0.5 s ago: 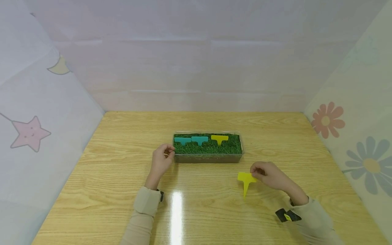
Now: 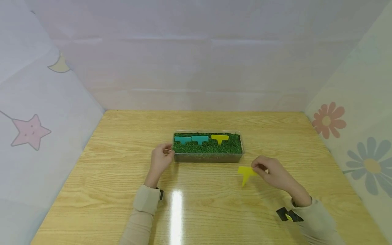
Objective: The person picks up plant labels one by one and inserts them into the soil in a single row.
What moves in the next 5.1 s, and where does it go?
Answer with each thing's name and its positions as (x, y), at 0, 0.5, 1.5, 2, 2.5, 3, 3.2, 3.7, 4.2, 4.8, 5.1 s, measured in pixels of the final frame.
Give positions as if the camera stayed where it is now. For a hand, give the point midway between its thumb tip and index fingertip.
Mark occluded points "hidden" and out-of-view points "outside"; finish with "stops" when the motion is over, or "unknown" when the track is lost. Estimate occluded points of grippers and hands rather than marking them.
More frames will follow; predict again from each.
yellow T-shaped plant label: (247, 173) (247, 164) (248, 143) (242, 138) (238, 137) stops
right hand: (257, 170) (259, 163) (261, 142) (255, 136) (250, 135) (248, 135) (248, 135) (247, 136) stops

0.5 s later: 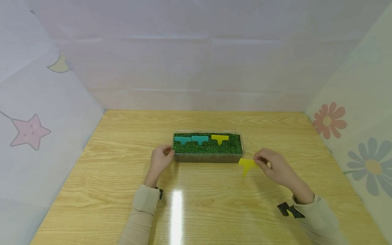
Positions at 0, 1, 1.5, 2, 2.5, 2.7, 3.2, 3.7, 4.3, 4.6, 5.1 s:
yellow T-shaped plant label: (247, 164) (248, 143) (242, 139) (238, 137) (237, 138) stops
right hand: (259, 163) (261, 143) (255, 136) (250, 135) (249, 136) (248, 135) (247, 136) (246, 135) stops

